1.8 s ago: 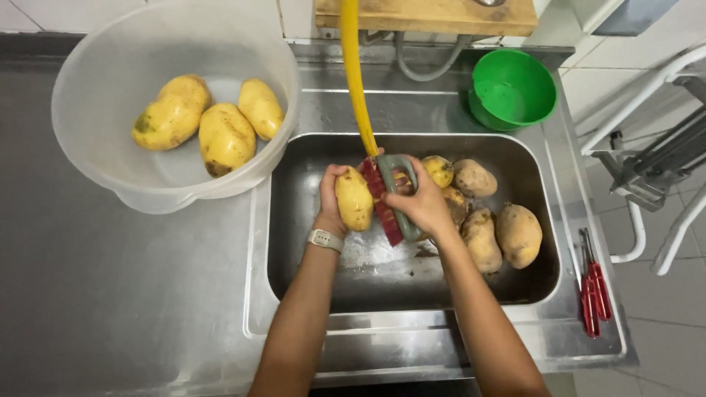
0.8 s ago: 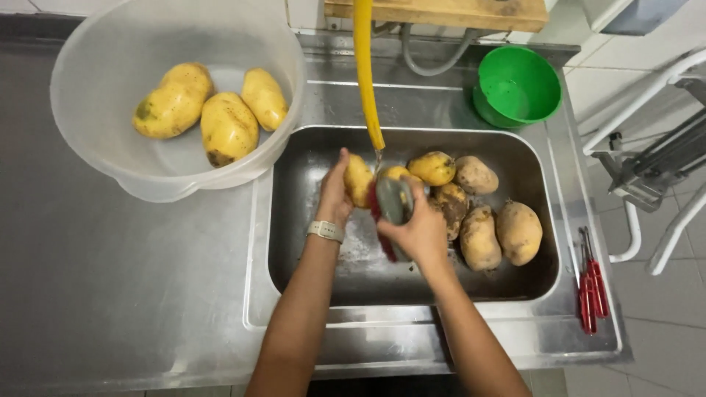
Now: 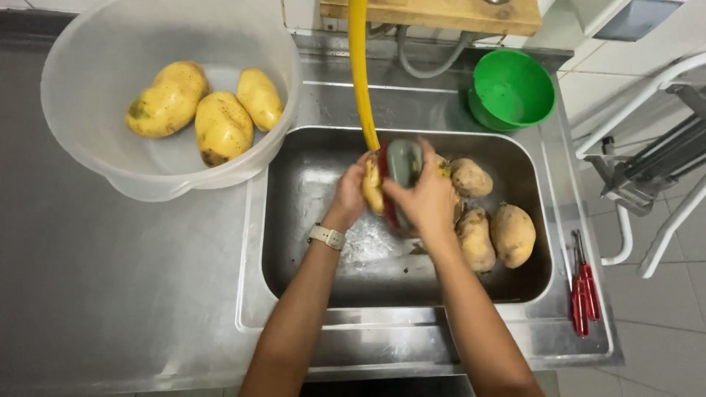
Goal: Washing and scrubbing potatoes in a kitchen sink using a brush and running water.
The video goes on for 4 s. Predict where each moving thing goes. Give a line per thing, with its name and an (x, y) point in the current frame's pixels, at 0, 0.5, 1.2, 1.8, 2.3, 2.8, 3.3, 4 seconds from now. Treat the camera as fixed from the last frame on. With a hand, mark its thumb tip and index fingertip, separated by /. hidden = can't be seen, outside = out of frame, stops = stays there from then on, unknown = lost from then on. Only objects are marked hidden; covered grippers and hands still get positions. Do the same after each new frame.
grey scrub brush with red bristles: (399, 176) (378, 208) (387, 197) (376, 213) (409, 210) (399, 227) (421, 220) (500, 196)
small yellow potato: (373, 185) (357, 172) (362, 165) (360, 163) (368, 180) (354, 196) (242, 63) (217, 83)
left hand: (368, 161)/(376, 150) (356, 150)/(364, 142) (356, 150)/(353, 130) (346, 150)/(339, 132) (389, 194)/(369, 158) (375, 211)/(362, 175) (275, 76)/(226, 46) (446, 257)/(450, 210)
right hand: (385, 182)/(421, 138) (364, 211)/(400, 165) (373, 207)/(407, 161) (365, 233)/(389, 182) (396, 202)/(425, 176) (388, 219)/(409, 185) (411, 216)/(441, 190) (521, 183)/(536, 192)

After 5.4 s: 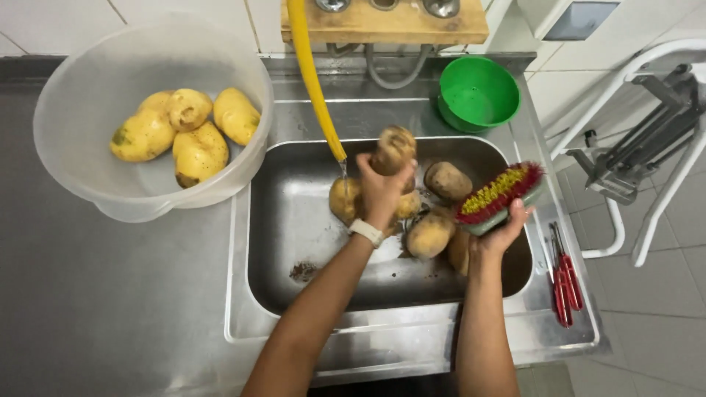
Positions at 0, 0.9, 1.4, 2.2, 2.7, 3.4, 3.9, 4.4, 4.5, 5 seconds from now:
grey scrub brush with red bristles: (500, 198) (476, 193) (431, 201) (364, 203) (356, 201) (359, 173) (357, 174) (365, 172) (351, 187) (373, 162)
long knobbly potato: (394, 151) (365, 186) (350, 207) (332, 196) (331, 195) (346, 202) (346, 205) (346, 200) (334, 201) (348, 201)
left hand: (422, 163)/(378, 153) (386, 171)/(362, 169) (337, 174)/(356, 186) (340, 171)/(335, 176) (316, 187)/(327, 186) (330, 184)/(337, 184) (331, 186)/(337, 185) (336, 182)/(339, 183) (319, 183)/(324, 182) (337, 180)/(342, 180)
right hand: (526, 201)/(525, 187) (494, 187)/(513, 180) (414, 190)/(447, 183) (347, 221)/(380, 174) (341, 226)/(371, 178) (340, 191)/(369, 139) (343, 191)/(370, 140) (350, 185)/(376, 138) (335, 204)/(364, 158) (356, 169)/(386, 128)

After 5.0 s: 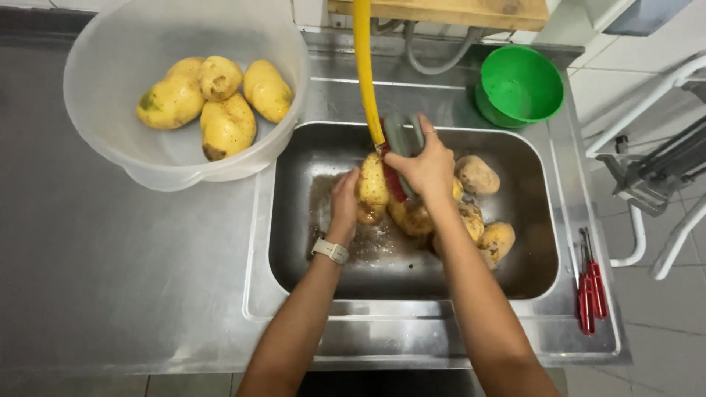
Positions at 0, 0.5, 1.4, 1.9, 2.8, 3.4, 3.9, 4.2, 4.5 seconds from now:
grey scrub brush with red bristles: (402, 149) (406, 159) (370, 217) (389, 208) (368, 187) (382, 207) (397, 173) (396, 220) (420, 155)
long knobbly potato: (373, 189) (369, 187) (351, 174) (350, 176) (360, 166) (356, 173) (367, 181) (360, 185) (388, 202)
left hand: (363, 165)/(366, 166) (363, 149)/(378, 154) (338, 158)/(348, 160) (353, 170)/(355, 171) (343, 160)/(372, 166) (348, 165)/(358, 165) (356, 165)/(365, 168) (351, 166)/(362, 169) (391, 177)/(390, 182)
right hand: (384, 155)/(418, 114) (385, 169)/(422, 122) (360, 245)/(380, 188) (382, 235)/(401, 184) (365, 214)/(376, 171) (373, 232)/(391, 181) (386, 193)/(417, 146) (386, 236)/(415, 188) (404, 174)/(440, 127)

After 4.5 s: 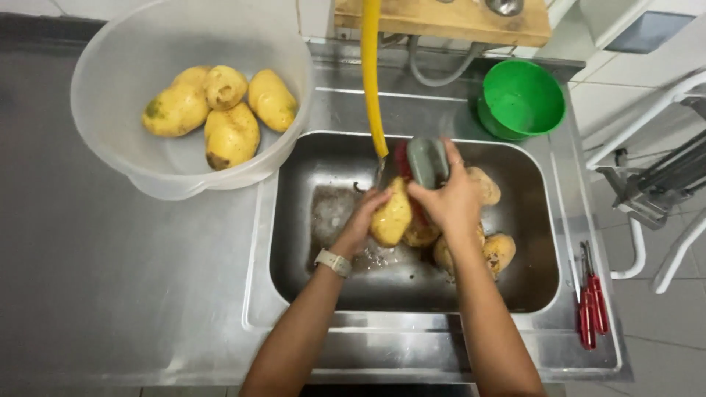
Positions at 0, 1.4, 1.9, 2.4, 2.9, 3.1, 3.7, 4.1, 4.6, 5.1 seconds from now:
grey scrub brush with red bristles: (424, 168) (378, 202) (384, 199) (400, 202) (408, 165) (390, 192) (400, 153) (413, 174) (405, 177) (411, 214)
long knobbly potato: (390, 213) (348, 184) (361, 191) (361, 185) (373, 191) (362, 183) (366, 185) (370, 193) (373, 195) (364, 187)
left hand: (394, 189)/(393, 193) (350, 164)/(352, 168) (364, 167)/(374, 170) (358, 162)/(367, 167) (371, 161)/(385, 164) (357, 160)/(371, 162) (374, 165)/(368, 167) (387, 190)/(378, 175) (390, 210)/(378, 190) (374, 190)/(364, 167)
right hand: (407, 186)/(444, 141) (365, 222)/(393, 176) (376, 224)/(394, 170) (401, 229)/(406, 178) (395, 187)/(423, 138) (384, 220)/(396, 162) (385, 174)/(413, 127) (400, 191)/(425, 138) (394, 196)/(418, 142) (401, 226)/(431, 186)

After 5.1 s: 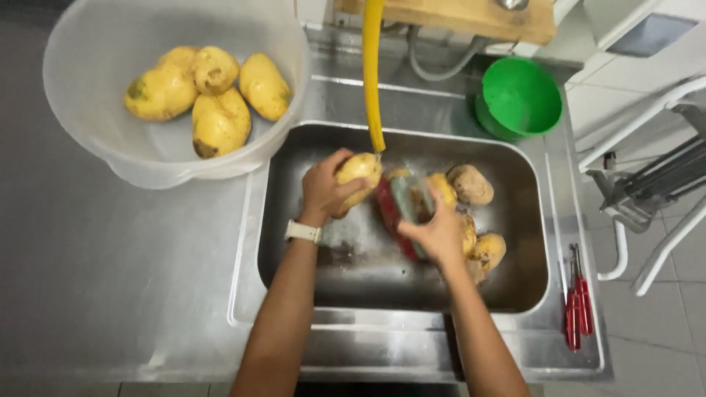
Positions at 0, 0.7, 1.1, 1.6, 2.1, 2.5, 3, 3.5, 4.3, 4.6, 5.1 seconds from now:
grey scrub brush with red bristles: (405, 210) (397, 187) (404, 171) (405, 162) (420, 194) (404, 180) (391, 196) (393, 190) (412, 167) (391, 207) (391, 214)
long knobbly potato: (357, 180) (356, 183) (368, 186) (367, 181) (360, 180) (366, 185) (357, 181) (356, 179) (373, 193) (361, 176) (354, 169)
left hand: (368, 183)/(358, 159) (356, 162)/(362, 153) (369, 160)/(372, 161) (376, 159)/(373, 154) (341, 143)/(376, 157) (358, 151)/(383, 161) (359, 149)/(373, 154) (356, 144)/(372, 148) (377, 159)/(383, 151) (357, 149)/(356, 142) (378, 160)/(348, 148)
right hand: (394, 221)/(426, 181) (378, 192)/(429, 149) (390, 195)/(423, 148) (390, 185)/(425, 137) (408, 201)/(446, 158) (388, 188)/(431, 144) (378, 218)/(413, 168) (382, 209)/(414, 156) (393, 182)/(431, 136) (377, 230)/(407, 178) (380, 237)/(408, 195)

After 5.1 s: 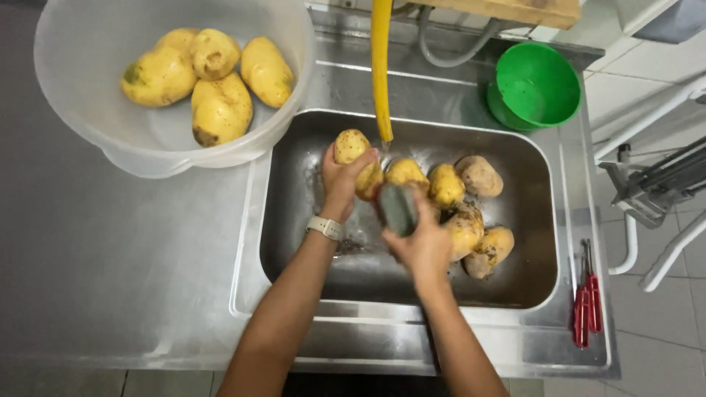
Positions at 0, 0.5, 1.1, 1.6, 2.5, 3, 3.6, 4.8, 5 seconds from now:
grey scrub brush with red bristles: (396, 210) (388, 192) (399, 174) (391, 200) (402, 148) (398, 161) (390, 198) (389, 167) (374, 169)
long knobbly potato: (359, 162) (350, 162) (356, 159) (352, 161) (363, 165) (352, 160) (348, 157) (348, 166) (338, 165)
left hand: (383, 153)/(353, 139) (372, 147)/(340, 142) (377, 146)/(349, 140) (375, 148)/(342, 140) (379, 153)/(364, 142) (372, 149)/(350, 136) (353, 141)/(331, 134) (353, 148)/(352, 148) (339, 145)/(343, 141)
right hand: (384, 232)/(414, 190) (371, 208)/(414, 164) (385, 195)/(423, 145) (378, 223)/(411, 172) (381, 162)/(421, 110) (378, 175)/(417, 127) (380, 225)/(410, 168) (370, 187)/(412, 147) (361, 190)/(401, 146)

